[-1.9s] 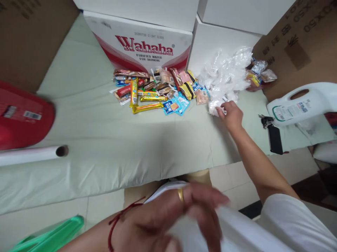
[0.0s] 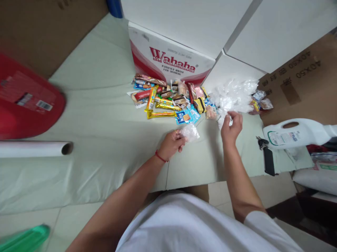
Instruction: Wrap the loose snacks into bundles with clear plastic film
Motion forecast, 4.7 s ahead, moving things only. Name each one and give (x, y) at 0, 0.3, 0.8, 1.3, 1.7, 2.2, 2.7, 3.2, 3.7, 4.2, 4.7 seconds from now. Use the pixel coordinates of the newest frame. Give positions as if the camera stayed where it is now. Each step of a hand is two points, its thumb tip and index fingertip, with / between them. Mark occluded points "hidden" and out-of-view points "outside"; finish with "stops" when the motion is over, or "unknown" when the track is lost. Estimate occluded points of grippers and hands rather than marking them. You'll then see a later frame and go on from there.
clear plastic film sheet: (190, 132) (189, 135) (188, 134) (193, 142) (196, 140) (195, 145) (194, 142) (194, 142) (188, 144) (190, 147) (190, 149)
left hand: (191, 139)/(183, 138) (192, 142)/(187, 140) (191, 137)/(184, 137) (185, 140)/(182, 139) (186, 140)/(182, 139) (193, 146)/(188, 145) (185, 132)/(183, 138) (185, 132)/(182, 128) (175, 155)/(183, 153) (187, 155)/(188, 156) (169, 149)/(162, 148)
right hand: (225, 115)/(224, 112) (191, 137)/(191, 133) (190, 142)/(193, 134) (203, 142)/(203, 143) (205, 144)/(205, 144) (205, 140)/(205, 140) (203, 146)/(204, 147) (209, 147)/(210, 145) (218, 152)/(218, 151) (215, 158)/(214, 154) (210, 156)/(209, 155)

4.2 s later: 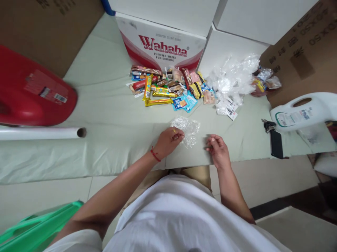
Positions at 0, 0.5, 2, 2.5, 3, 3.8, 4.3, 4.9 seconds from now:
clear plastic film sheet: (187, 131) (187, 132) (179, 137) (188, 137) (187, 136) (191, 137) (182, 140) (182, 140)
peach snack packet with barcode: (209, 97) (209, 97) (209, 97) (209, 97) (209, 97) (209, 97) (204, 103) (196, 113)
left hand: (183, 136)/(184, 138) (163, 128)/(158, 129) (152, 116)/(148, 114) (178, 138)/(178, 124) (173, 167)/(183, 154) (172, 133)/(176, 124) (165, 133)/(171, 123) (166, 135)/(170, 123)
right hand: (211, 138)/(211, 136) (206, 137)/(207, 137) (208, 119)/(208, 122) (211, 115)/(212, 114) (194, 170)/(196, 152) (190, 173)/(182, 161) unknown

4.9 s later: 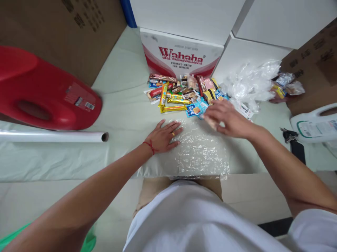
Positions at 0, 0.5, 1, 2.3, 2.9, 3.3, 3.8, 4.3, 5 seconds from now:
peach snack packet with barcode: (212, 122) (195, 144) (207, 137) (191, 143) (191, 143) hidden hidden hidden hidden
pale pink printed snack packet: (192, 83) (192, 83) (192, 83) hidden (198, 142) stops
left hand: (179, 142)/(183, 129) (179, 142)/(183, 129) (179, 142)/(183, 128) (178, 141)/(182, 129) (178, 141)/(182, 129) (177, 140)/(180, 125) (168, 176)/(175, 174) (168, 149)/(173, 150) (180, 129)/(179, 132)
right hand: (215, 125)/(203, 116) (203, 147)/(192, 136) (204, 144)/(202, 130) unknown

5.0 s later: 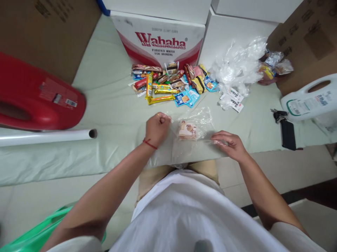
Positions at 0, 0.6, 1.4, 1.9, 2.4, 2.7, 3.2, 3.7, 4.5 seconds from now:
left hand: (169, 119)/(169, 122) (164, 137)/(177, 134) (166, 138)/(168, 139) (172, 143)/(171, 134) (191, 145)/(194, 134) (176, 143)/(181, 141) (161, 146)/(164, 147) (160, 149)/(170, 141) (170, 134)/(167, 128)
right hand: (215, 142)/(211, 141) (219, 147)/(211, 146) (184, 136)/(185, 120) (192, 139)/(183, 125) (194, 144)/(185, 125) (189, 136)/(183, 126) (188, 141)/(182, 125) (195, 141)/(184, 124) (189, 166)/(187, 152)

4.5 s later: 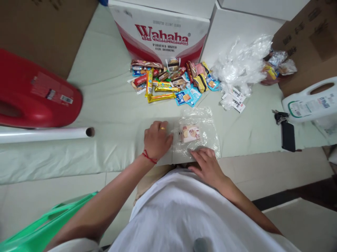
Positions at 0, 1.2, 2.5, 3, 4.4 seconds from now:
clear plastic film sheet: (194, 135) (185, 132) (189, 125) (183, 126) (189, 125)
left hand: (170, 134)/(168, 127) (158, 121)/(159, 123) (170, 127)/(166, 130) (159, 128)/(158, 127) (189, 133)/(189, 133)
right hand: (189, 167)/(187, 152) (194, 148)/(190, 146) (213, 119)/(214, 121) (206, 117)/(207, 119) (204, 116)/(205, 117)

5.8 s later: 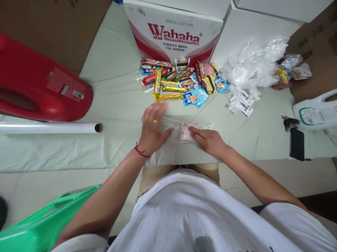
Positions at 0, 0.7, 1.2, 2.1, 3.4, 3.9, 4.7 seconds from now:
clear plastic film sheet: (185, 132) (182, 131) (183, 132) (200, 134) (189, 132) (194, 129) (190, 131)
left hand: (172, 128)/(169, 113) (170, 134)/(160, 121) (174, 127)/(170, 131) (193, 137)/(200, 130) (187, 140)/(194, 135) (189, 137)/(196, 131) (191, 138)/(189, 127)
right hand: (197, 138)/(190, 138) (185, 140)/(182, 123) (184, 140)/(181, 137) (205, 126)/(207, 123) (190, 124)/(188, 128) (185, 145)/(183, 133) (209, 146)/(206, 145)

